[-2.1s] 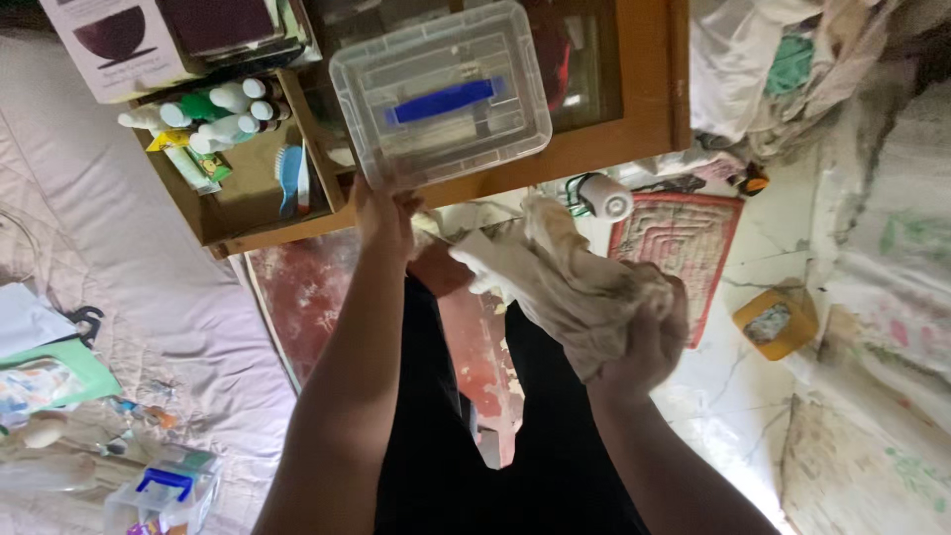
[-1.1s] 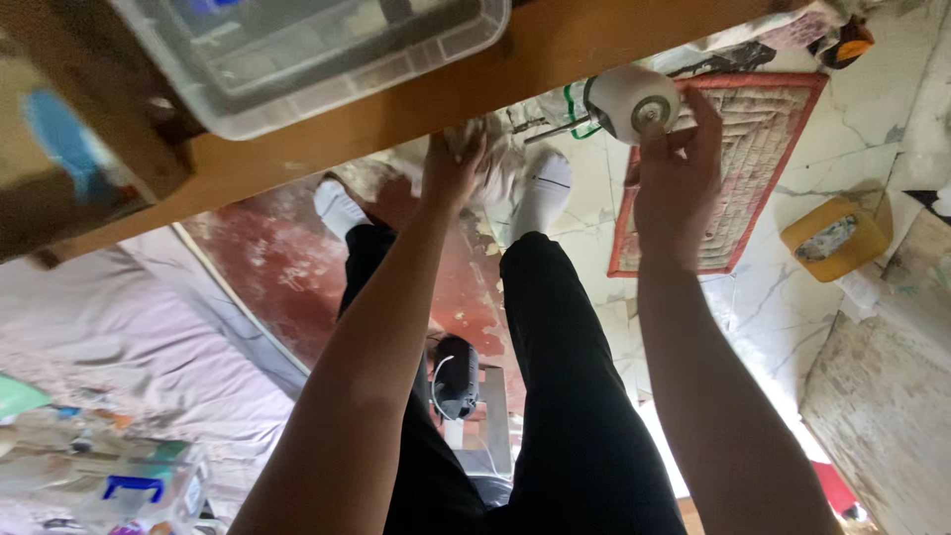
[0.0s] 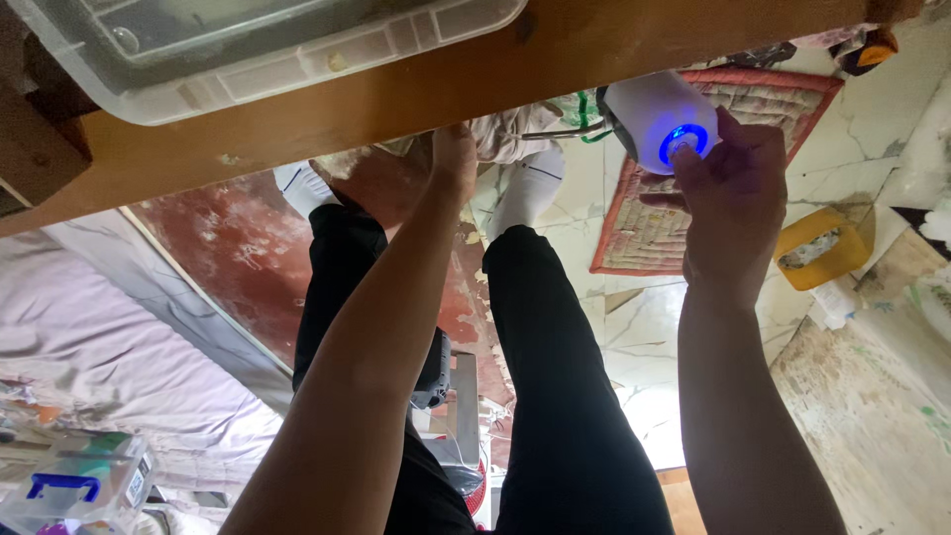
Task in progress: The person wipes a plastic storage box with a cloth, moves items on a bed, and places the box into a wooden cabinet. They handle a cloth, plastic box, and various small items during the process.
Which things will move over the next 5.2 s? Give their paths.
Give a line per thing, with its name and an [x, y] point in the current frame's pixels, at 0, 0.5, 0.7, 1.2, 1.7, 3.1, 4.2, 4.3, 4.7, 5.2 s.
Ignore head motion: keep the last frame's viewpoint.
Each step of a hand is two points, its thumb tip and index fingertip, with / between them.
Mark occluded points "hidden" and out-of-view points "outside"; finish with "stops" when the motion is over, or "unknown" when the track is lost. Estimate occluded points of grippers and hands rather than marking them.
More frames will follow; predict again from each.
clear plastic lid with blue handle: [260, 37] [260, 37] [260, 37] [260, 37] [260, 37] outside outside outside outside outside
off-white cloth: [502, 137] [511, 150] [516, 150] [478, 168] [323, 263] outside outside outside outside [360, 51]
left hand: [455, 96]/[461, 97] [476, 100]/[476, 106] [483, 104]/[476, 108] [449, 147]/[442, 136] [300, 262]/[314, 226] outside outside outside outside outside
right hand: [680, 151]/[712, 119] [679, 149]/[712, 123] [675, 147]/[706, 120] [598, 241]/[594, 219] [351, 264]/[353, 250] outside outside outside outside [343, 69]/outside

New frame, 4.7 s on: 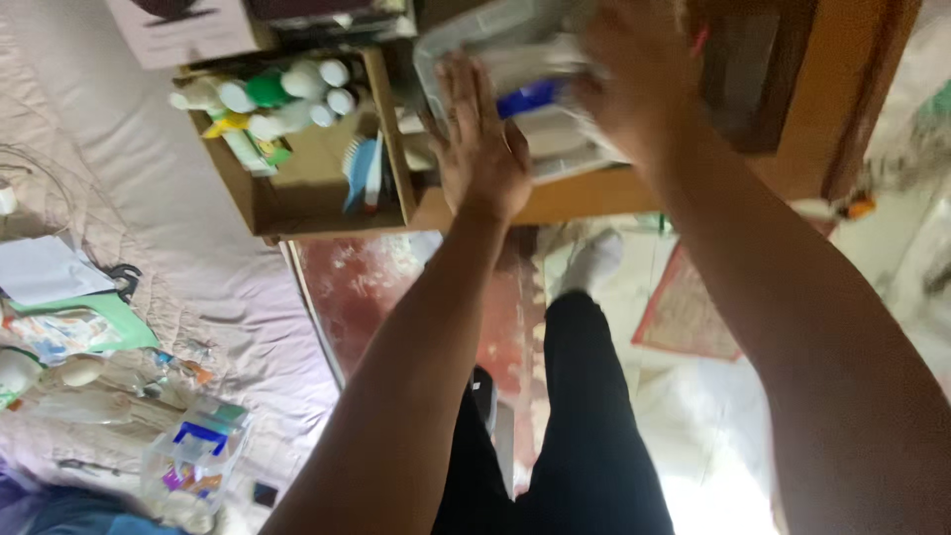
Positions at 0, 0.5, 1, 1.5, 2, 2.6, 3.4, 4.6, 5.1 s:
clear plastic lid with blue handle: [542, 92] [593, 135] [601, 107] [612, 121] [616, 110] [613, 116] [613, 120] [619, 134] [621, 129]
off-white cloth: [597, 82] [612, 192] [624, 167] [675, 212] [728, 142] [714, 174] [701, 185] [703, 218] [707, 195]
left hand: [508, 122]/[476, 56] [560, 131]/[567, 49] [554, 128]/[507, 87] [554, 145]/[526, 78] [550, 147]/[534, 77] [551, 144]/[537, 81] [550, 151]/[539, 85] [552, 151]/[550, 82] [549, 150]/[552, 82]
right hand: [583, 89]/[586, 63] [600, 197]/[634, 161] [623, 147]/[627, 137] [653, 192]/[661, 167] [610, 91]/[615, 88] [593, 132]/[602, 129] [636, 128]/[639, 32] [717, 238]/[711, 184] [681, 195]/[676, 156]

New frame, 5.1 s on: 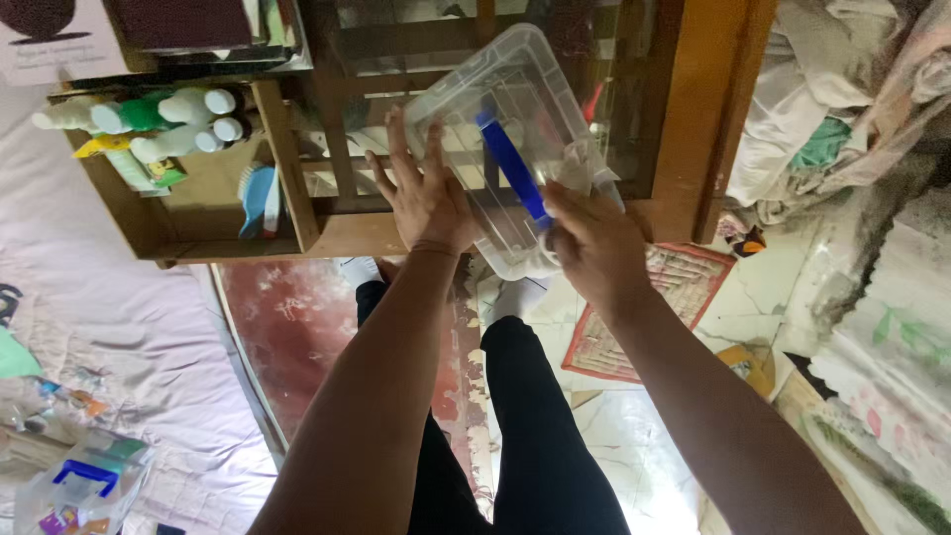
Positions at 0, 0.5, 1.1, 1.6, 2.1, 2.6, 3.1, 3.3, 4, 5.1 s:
off-white cloth: [580, 223] [569, 227] [561, 235] [555, 226] [577, 238] [575, 233] [564, 223] [592, 241] [521, 209] [545, 243]
right hand: [558, 223]/[551, 186] [563, 221]/[579, 216] [543, 171]/[557, 168] [507, 129]/[521, 121] [563, 230]/[559, 209] [573, 221]/[571, 191] [546, 130]/[546, 125] [588, 204]/[593, 195] [511, 135]/[501, 109] [538, 224]/[527, 172]

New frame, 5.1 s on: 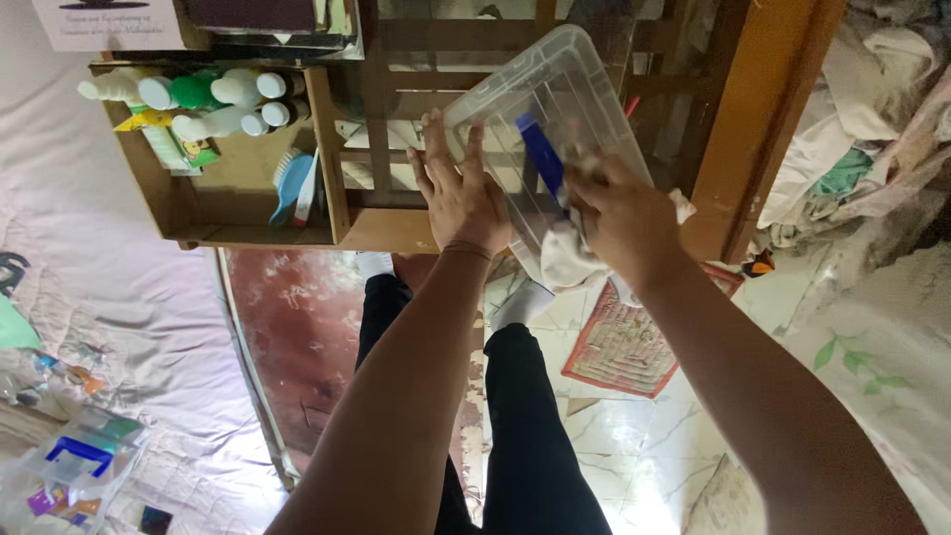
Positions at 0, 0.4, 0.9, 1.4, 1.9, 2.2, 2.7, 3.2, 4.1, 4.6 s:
clear plastic lid with blue handle: [548, 158] [552, 160] [500, 152] [504, 172] [514, 169] [514, 165] [518, 166] [518, 164] [514, 164] [524, 154]
off-white cloth: [580, 250] [650, 268] [553, 284] [560, 227] [546, 207] [552, 219] [570, 226] [564, 231] [539, 271] [545, 268]
left hand: [483, 183]/[475, 114] [478, 170]/[469, 109] [512, 179]/[538, 139] [527, 183]/[537, 130] [519, 182]/[525, 133] [531, 180]/[523, 131] [545, 185]/[526, 133] [523, 181]/[529, 134] [524, 183]/[528, 133] [533, 186]/[534, 134]
right hand: [574, 231]/[568, 178] [680, 249]/[680, 245] [630, 252]/[619, 250] [581, 178]/[593, 157] [542, 168]/[560, 154] [562, 165]/[583, 152] [597, 164]/[610, 144] [585, 182]/[603, 149] [559, 239]/[590, 194] [573, 235]/[598, 185]

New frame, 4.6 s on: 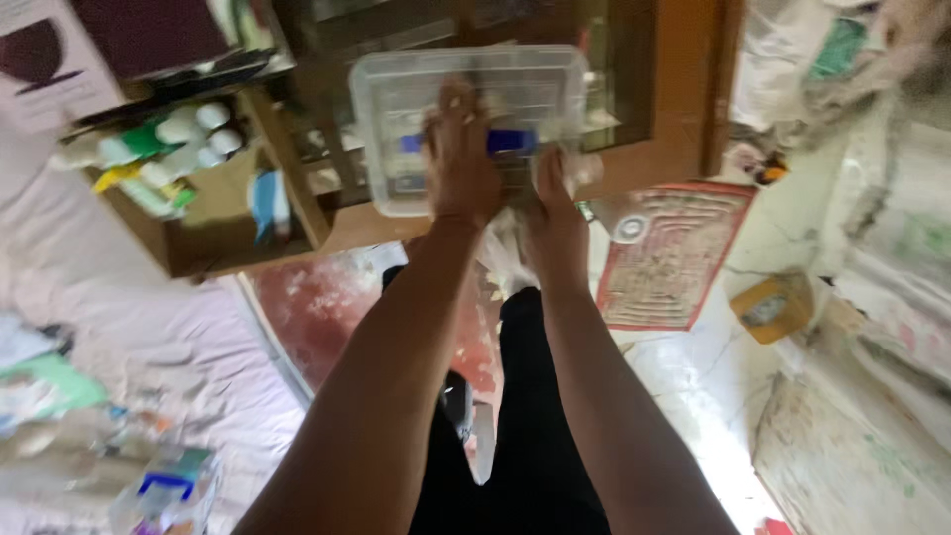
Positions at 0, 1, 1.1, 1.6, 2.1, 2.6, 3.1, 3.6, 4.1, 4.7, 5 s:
clear plastic lid with blue handle: [468, 134] [463, 141] [462, 142] [461, 136] [464, 144] [471, 156] [471, 156] [504, 183] [471, 397] hidden hidden
off-white cloth: [513, 238] [526, 172] [534, 185] [523, 259] [548, 209] [541, 296] [530, 301] [524, 341] outside hidden hidden
left hand: [487, 163]/[473, 112] [485, 152]/[472, 101] [483, 160]/[477, 109] [475, 156]/[470, 104] [475, 152]/[467, 101] [513, 242]/[516, 208] [515, 281]/[497, 240] [426, 187]/[403, 171] [383, 439]/[373, 427] unknown
right hand: [532, 200]/[542, 146] [528, 195]/[504, 158] [550, 188]/[530, 140] [554, 235]/[560, 187] [563, 193]/[574, 166] [575, 288]/[577, 270] [553, 293]/[565, 263] [576, 333]/[572, 314] outside unknown

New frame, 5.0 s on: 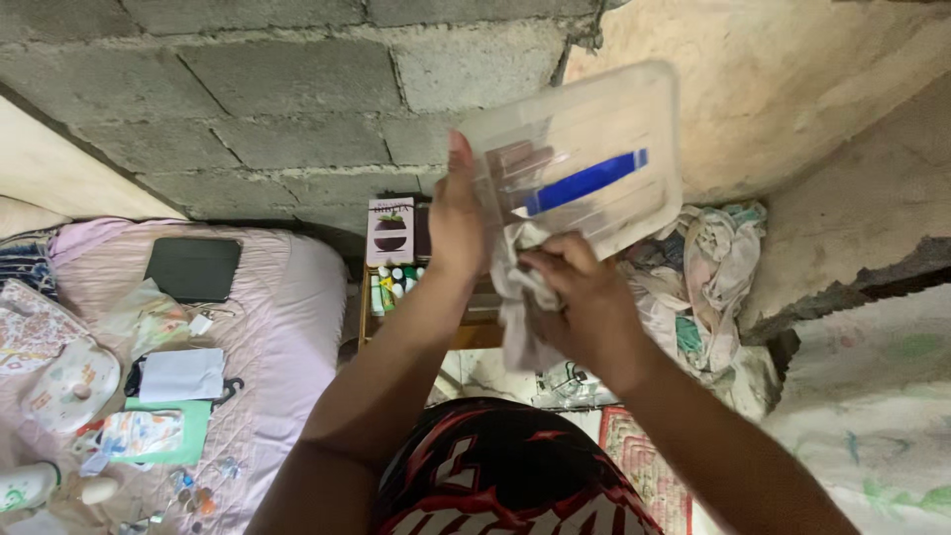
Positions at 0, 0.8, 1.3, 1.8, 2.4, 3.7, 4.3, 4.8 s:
clear plastic lid with blue handle: [576, 175] [568, 130] [573, 134] [555, 154] [565, 166] [549, 174] stops
off-white cloth: [523, 294] [608, 282] [536, 287] [585, 284] [618, 284] [557, 301] [541, 320] [565, 291]
left hand: [447, 141]/[523, 141] [445, 107]/[495, 102] [452, 141]/[490, 141] [449, 163]/[481, 180] [454, 179]/[489, 181] [461, 238]/[484, 236] [448, 249]/[476, 221] [422, 229]/[457, 236]
right hand: [527, 299]/[518, 250] [644, 192]/[638, 175] [574, 276]/[571, 250] [590, 239]/[593, 224] [667, 223]/[652, 197] [559, 255]/[572, 234] [545, 252]/[570, 248] [573, 236]/[566, 213]

